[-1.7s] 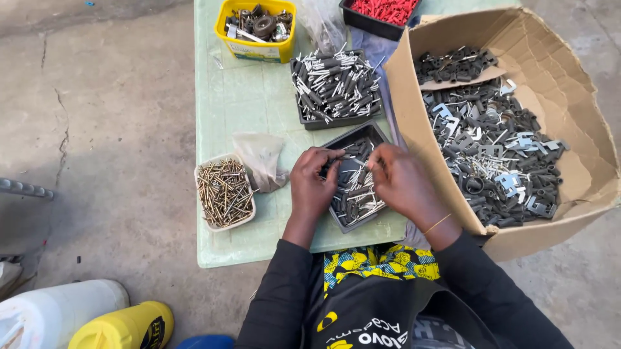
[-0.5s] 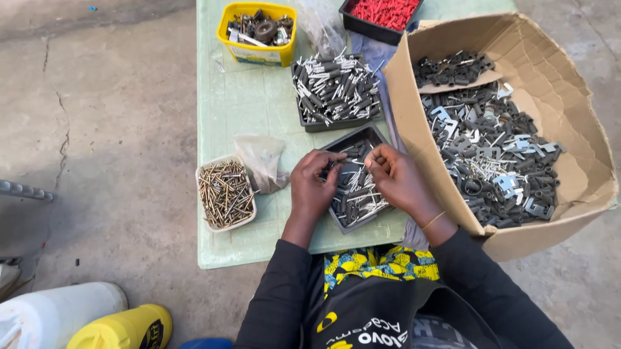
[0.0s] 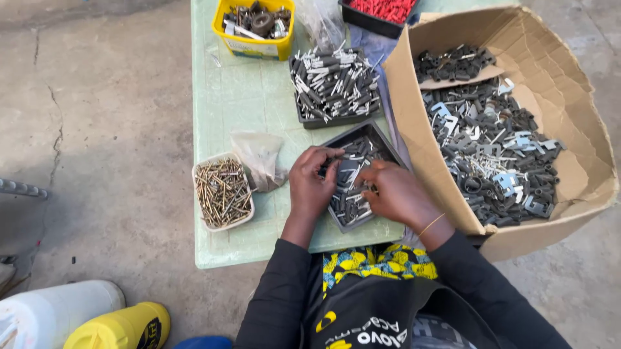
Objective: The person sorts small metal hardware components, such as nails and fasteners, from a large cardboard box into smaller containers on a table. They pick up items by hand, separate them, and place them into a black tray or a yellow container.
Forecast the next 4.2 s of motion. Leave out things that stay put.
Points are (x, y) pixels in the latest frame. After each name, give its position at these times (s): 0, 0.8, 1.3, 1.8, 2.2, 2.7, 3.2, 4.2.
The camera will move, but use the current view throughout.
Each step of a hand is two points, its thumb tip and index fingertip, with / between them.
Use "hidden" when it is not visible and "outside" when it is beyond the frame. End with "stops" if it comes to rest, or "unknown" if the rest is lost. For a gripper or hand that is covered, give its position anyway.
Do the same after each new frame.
right hand: (364, 194)/(361, 189) (352, 200)/(349, 190) (347, 199)/(349, 196) (363, 170)/(368, 168) (367, 168)/(368, 166) (366, 165)/(364, 150) (364, 191)/(358, 184) (366, 175)/(364, 170)

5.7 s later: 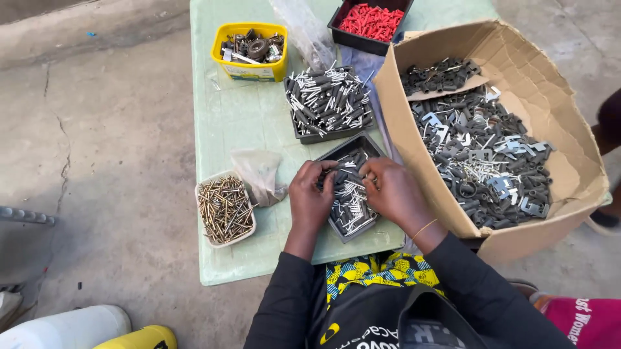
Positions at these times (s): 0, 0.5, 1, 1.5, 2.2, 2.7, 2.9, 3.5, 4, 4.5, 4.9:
small black plastic sleeve: (331, 170) (329, 169) (331, 167) (340, 171) (341, 172) stops
left hand: (335, 172)/(336, 168) (334, 170)/(331, 166) (336, 171)/(336, 161) (344, 173)/(343, 166) (342, 175)/(344, 168) (345, 176)/(344, 169) (343, 175)/(341, 169) (344, 177)/(342, 169) (347, 181)/(344, 172) stops
right hand: (366, 183)/(361, 176) (360, 202)/(357, 197) (351, 181)/(349, 174) (357, 166)/(357, 158) (361, 165)/(361, 162) (358, 166)/(358, 162) (354, 172)/(353, 162) (356, 175)/(352, 166) stops

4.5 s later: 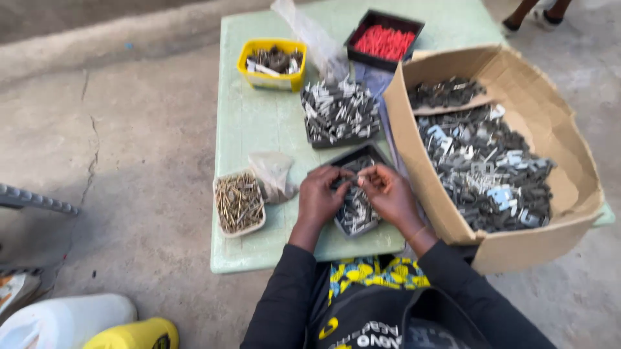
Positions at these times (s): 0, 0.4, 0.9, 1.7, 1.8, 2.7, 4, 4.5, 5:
small black plastic sleeve: (349, 178) (349, 177) (349, 179) (350, 180) (353, 180) (348, 172) (317, 120) hidden hidden
left hand: (350, 185)/(349, 175) (349, 182)/(350, 173) (353, 184)/(351, 175) (354, 185)/(352, 175) (355, 185)/(352, 175) (350, 175)/(349, 171) (332, 124)/(313, 106) (355, 201)/(349, 183) (358, 192)/(352, 186)
right hand: (361, 181)/(360, 174) (361, 180)/(359, 171) (361, 179)/(358, 170) (362, 177)/(358, 168) (363, 177)/(360, 169) (368, 172)/(371, 160) (365, 177)/(365, 167) (368, 198)/(367, 190) (365, 209)/(370, 205)

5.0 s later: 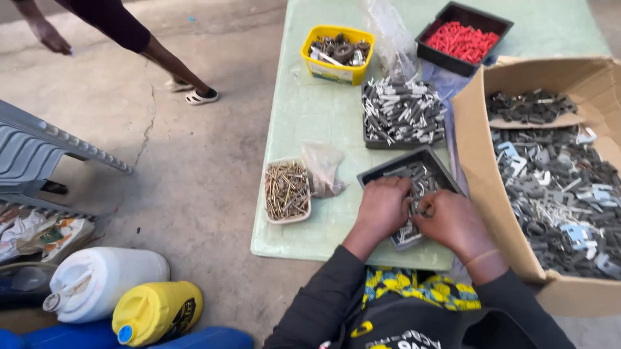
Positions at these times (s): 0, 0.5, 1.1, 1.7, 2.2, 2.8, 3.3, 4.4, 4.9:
small black plastic sleeve: hidden hidden hidden (416, 180) (412, 182) (445, 174) (440, 173) (396, 169) (388, 168)
left hand: (411, 202)/(405, 194) (407, 190)/(404, 182) (404, 189)/(406, 180) (406, 182)/(409, 173) (405, 189)/(410, 178) (398, 183)/(408, 165) (405, 186)/(413, 182) (389, 160)/(396, 165) (381, 160)/(389, 157)
right hand: (417, 220)/(421, 216) (408, 221)/(414, 214) (411, 209)/(415, 199) (422, 185)/(423, 172) (419, 184)/(420, 178) (449, 181)/(452, 171) (442, 178)/(446, 168) (408, 182)/(405, 173) (401, 189)/(403, 183)

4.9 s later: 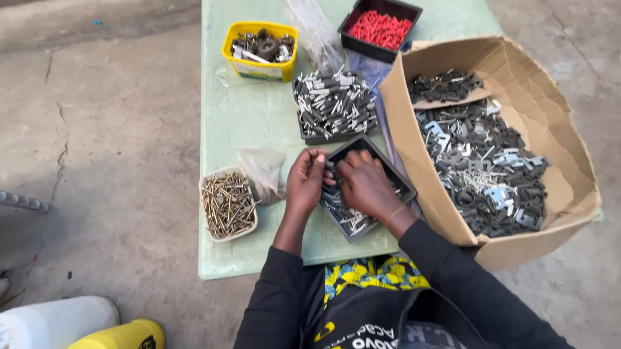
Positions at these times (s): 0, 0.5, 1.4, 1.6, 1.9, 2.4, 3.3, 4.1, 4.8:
small black plastic sleeve: (328, 163) (329, 166) (338, 166) (336, 165) (337, 166) (331, 166) (348, 174) (347, 176) (346, 180)
left hand: (319, 156)/(327, 152) (330, 166)/(331, 153) (334, 165)/(340, 158) (332, 164)/(339, 157) (334, 166)/(341, 158) (326, 165)/(336, 157) (350, 178)/(353, 162) (347, 177)/(350, 162) (349, 181)/(353, 168)
right hand: (343, 182)/(344, 175) (355, 189)/(356, 185) (368, 163)/(369, 159) (373, 158)/(374, 155) (368, 164)/(370, 161) (357, 194)/(352, 186) (366, 165)/(365, 160) (358, 171)/(358, 166) (356, 178)/(355, 170)

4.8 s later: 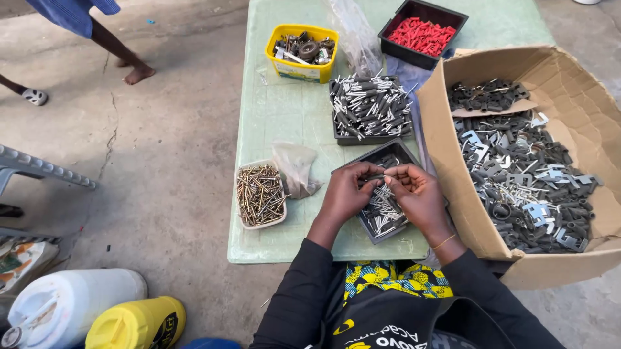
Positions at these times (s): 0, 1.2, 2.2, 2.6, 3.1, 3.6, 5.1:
left hand: (378, 181)/(383, 168) (370, 171)/(377, 160) (368, 170)/(375, 161) (370, 170)/(377, 160) stops
right hand: (385, 178)/(385, 170) (402, 178)/(403, 171) (380, 200)/(379, 195) (398, 170)/(397, 166) (386, 175)/(385, 170) (403, 162)/(403, 156) (392, 176)/(393, 165)

